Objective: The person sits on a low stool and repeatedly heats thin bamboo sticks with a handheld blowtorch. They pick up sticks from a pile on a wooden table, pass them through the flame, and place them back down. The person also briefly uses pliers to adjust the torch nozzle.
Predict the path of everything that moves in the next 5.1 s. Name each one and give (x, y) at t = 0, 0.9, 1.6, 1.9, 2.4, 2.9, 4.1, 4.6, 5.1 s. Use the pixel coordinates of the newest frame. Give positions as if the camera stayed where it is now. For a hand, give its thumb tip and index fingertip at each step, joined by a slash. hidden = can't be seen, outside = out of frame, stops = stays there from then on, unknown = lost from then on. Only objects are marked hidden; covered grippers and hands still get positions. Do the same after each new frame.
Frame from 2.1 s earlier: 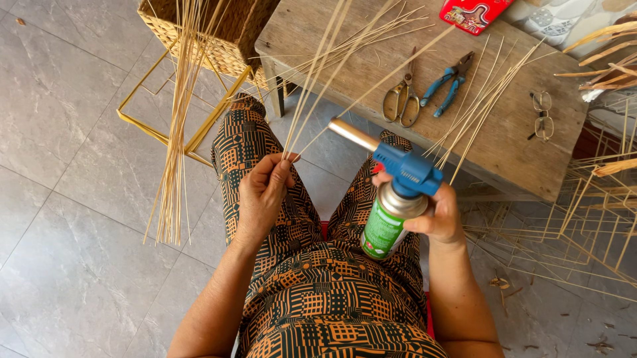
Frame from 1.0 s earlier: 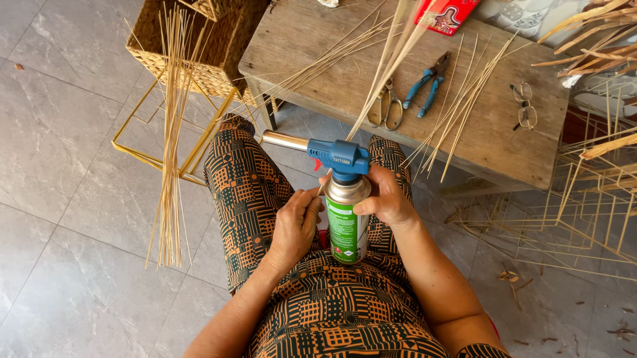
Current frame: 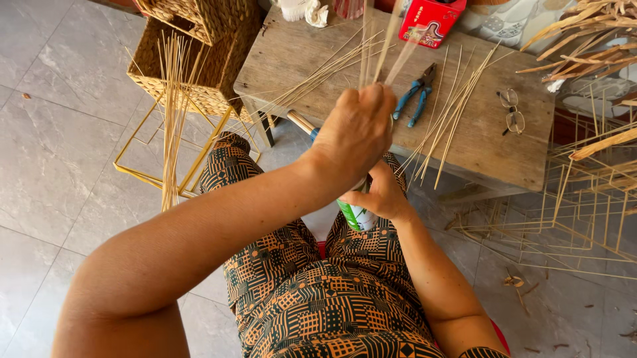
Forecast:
blue blowtorch on green gas canister: (352, 189) (398, 187) (417, 158) (404, 177) (413, 171) (421, 165) (392, 196) (435, 185) (455, 200)
small bunch of thin bamboo sticks: (376, 60) (304, 114) (333, 122) (331, 121) (330, 124) (322, 121) (327, 118) (315, 79) (318, 71)
left hand: (361, 136)/(367, 114) (269, 171)/(274, 169) (279, 194)/(285, 189) (277, 194)/(283, 190) (275, 199)/(281, 195) (268, 199)/(275, 194) (277, 191)/(280, 189) (281, 123)/(275, 128) (296, 88)/(291, 82)
right hand: (343, 198)/(342, 165) (398, 206)/(397, 155) (419, 179)/(422, 125) (409, 199)/(398, 150) (417, 193)/(413, 140) (425, 186)/(426, 134) (398, 214)/(381, 171) (438, 207)/(439, 157) (458, 220)/(463, 170)

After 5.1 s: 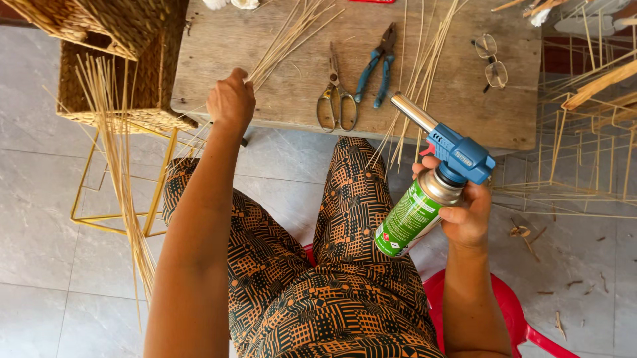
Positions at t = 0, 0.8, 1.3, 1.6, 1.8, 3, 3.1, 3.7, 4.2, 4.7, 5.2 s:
blue blowtorch on green gas canister: (438, 187) (465, 193) (463, 193) (466, 194) (464, 193) (411, 196) (400, 203) (397, 168) (380, 202) (411, 153) (416, 148)
small bunch of thin bamboo sticks: hidden (405, 86) (405, 86) (401, 80) (404, 69) (294, 112) (285, 114) (300, 122) (296, 121) (301, 128) (300, 131)
left hand: (251, 83)/(244, 77) (386, 135)/(373, 124) (378, 132)/(366, 128) (376, 125)/(364, 119) (371, 115)/(365, 107) (265, 201)/(275, 194) (262, 204)/(272, 193) (258, 220)/(270, 209) (254, 222)/(266, 210) stops
right hand: (444, 210)/(443, 151) (468, 217)/(473, 161) (466, 216)/(472, 163) (471, 215)/(474, 165) (469, 215)/(472, 163) (418, 222)/(411, 154) (407, 227)/(393, 166) (406, 194)/(393, 129) (389, 224)/(363, 177) (420, 177)/(409, 116) (424, 174)/(413, 111)

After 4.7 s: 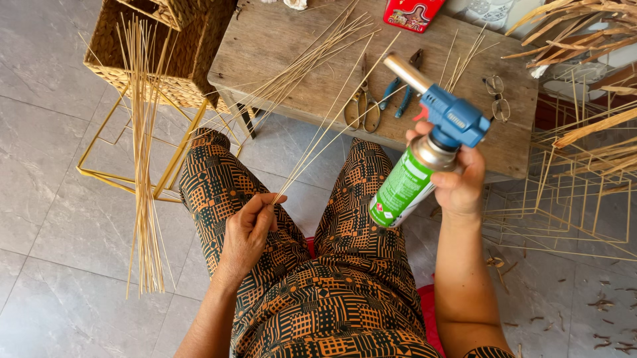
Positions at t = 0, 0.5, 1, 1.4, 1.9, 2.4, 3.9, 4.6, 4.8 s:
blue blowtorch on green gas canister: (430, 154) (435, 151) (402, 189) (429, 162) (420, 175) (390, 200) (374, 184) (405, 184) (390, 208)
small bunch of thin bamboo sticks: (332, 117) (331, 120) (319, 107) (323, 106) (317, 105) (319, 101) (264, 249) (308, 106) (306, 102)
left hand: (269, 205)/(282, 198) (266, 204)/(279, 196) (262, 199)/(275, 189) (264, 201)/(276, 193) (265, 198)/(278, 189) (278, 191)/(289, 184) (292, 182)/(333, 193) (278, 187)/(286, 178) (277, 186)/(285, 177)
right hand: (435, 177)/(433, 121) (439, 175)/(436, 119) (409, 208)/(397, 159) (434, 184)/(428, 129) (425, 199)/(414, 142) (398, 221)/(376, 174) (381, 199)/(367, 157) (413, 206)/(401, 148) (400, 228)/(379, 183)

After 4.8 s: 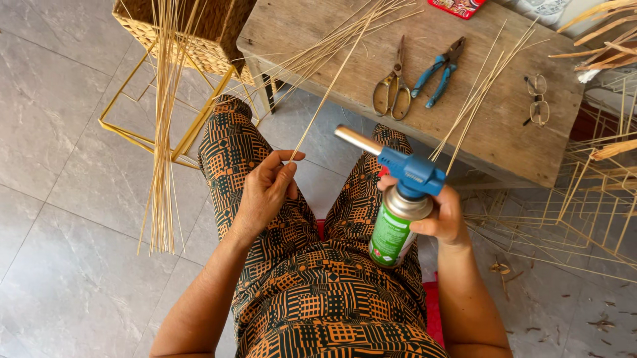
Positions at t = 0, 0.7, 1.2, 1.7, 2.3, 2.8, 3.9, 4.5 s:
blue blowtorch on green gas canister: (406, 202) (403, 192) (428, 160) (416, 171) (419, 169) (391, 199) (502, 207) (500, 214)
small bunch of thin bamboo sticks: (334, 82) (337, 94) (337, 92) (341, 95) (339, 92) (340, 91) (317, 50) hidden
left hand: (293, 166)/(302, 157) (289, 167)/(298, 159) (289, 166)/(295, 160) (291, 165)/(297, 160) (288, 165)/(297, 160) (291, 162)/(293, 155) (357, 66)/(358, 46) (420, 142)/(409, 132)
right hand: (414, 224)/(398, 175) (410, 213)/(395, 164) (431, 181)/(427, 125) (423, 197)/(413, 139) (427, 193)/(420, 136) (400, 220)/(382, 169) (503, 226)/(511, 182) (500, 231)/(512, 193)

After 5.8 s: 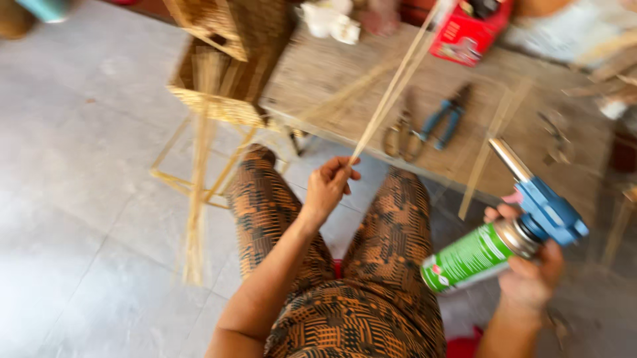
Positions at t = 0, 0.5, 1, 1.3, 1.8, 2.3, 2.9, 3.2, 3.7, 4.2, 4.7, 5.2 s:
blue blowtorch on green gas canister: (514, 237) (464, 202) (454, 206) (445, 214) (433, 220) (438, 230) (446, 214) (428, 227) (461, 206) (457, 207) (404, 254) (411, 241)
small bunch of thin bamboo sticks: (396, 85) (310, 81) (315, 90) (308, 91) (316, 94) (310, 114) (345, 136) (348, 146) (345, 146) (339, 139) (333, 126) (332, 129)
left hand: (347, 166)/(356, 159) (296, 180)/(304, 170) (297, 181)/(302, 173) (300, 185)/(302, 178) (304, 184)/(306, 179) (289, 203)/(291, 196) (291, 216)/(294, 211) (293, 219)/(294, 212) (290, 219)/(292, 212) (291, 215)/(294, 210) (300, 205)/(303, 199) (303, 204)/(307, 200)
right hand: (514, 262)/(519, 211) (470, 226)/(467, 170) (457, 230)/(454, 169) (450, 237)/(447, 179) (439, 243)/(429, 191) (445, 256)/(444, 191) (448, 242)/(451, 169) (436, 254)/(430, 187) (466, 236)/(464, 169) (461, 236)/(457, 168) (416, 278)/(394, 227) (422, 265)/(408, 206)

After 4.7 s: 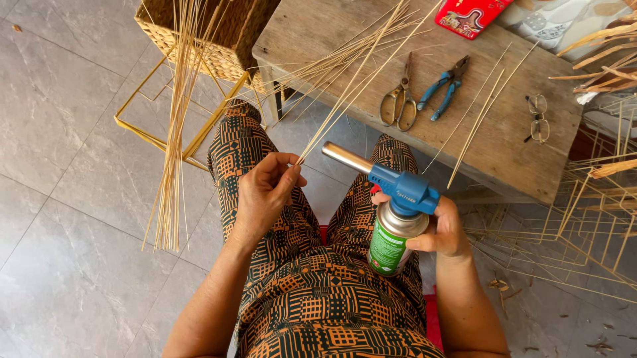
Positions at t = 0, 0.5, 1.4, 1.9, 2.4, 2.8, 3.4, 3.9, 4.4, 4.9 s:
blue blowtorch on green gas canister: (401, 219) (411, 206) (430, 191) (402, 185) (383, 181) (394, 181) (421, 188) (427, 176) (405, 198) (410, 194)
small bunch of thin bamboo sticks: (360, 76) (359, 80) (333, 74) (301, 140) (231, 202) (225, 217) (341, 101) (347, 99) (353, 102) (349, 98)
left hand: (297, 167)/(299, 161) (299, 166)/(302, 163) (298, 158)/(299, 158) (310, 142)/(309, 139) (348, 177)/(350, 171) (318, 161)/(339, 184) (310, 157)/(317, 158) (308, 160)/(315, 159) (304, 163)/(311, 160) (299, 161)/(307, 159)
right hand: (411, 241)/(392, 192) (420, 229)/(409, 172) (434, 215)/(434, 152) (415, 208)/(396, 149) (392, 200)/(377, 155) (400, 203)/(389, 151) (425, 211)/(420, 151) (430, 198)/(428, 141) (410, 217)/(400, 167) (416, 214)/(410, 160)

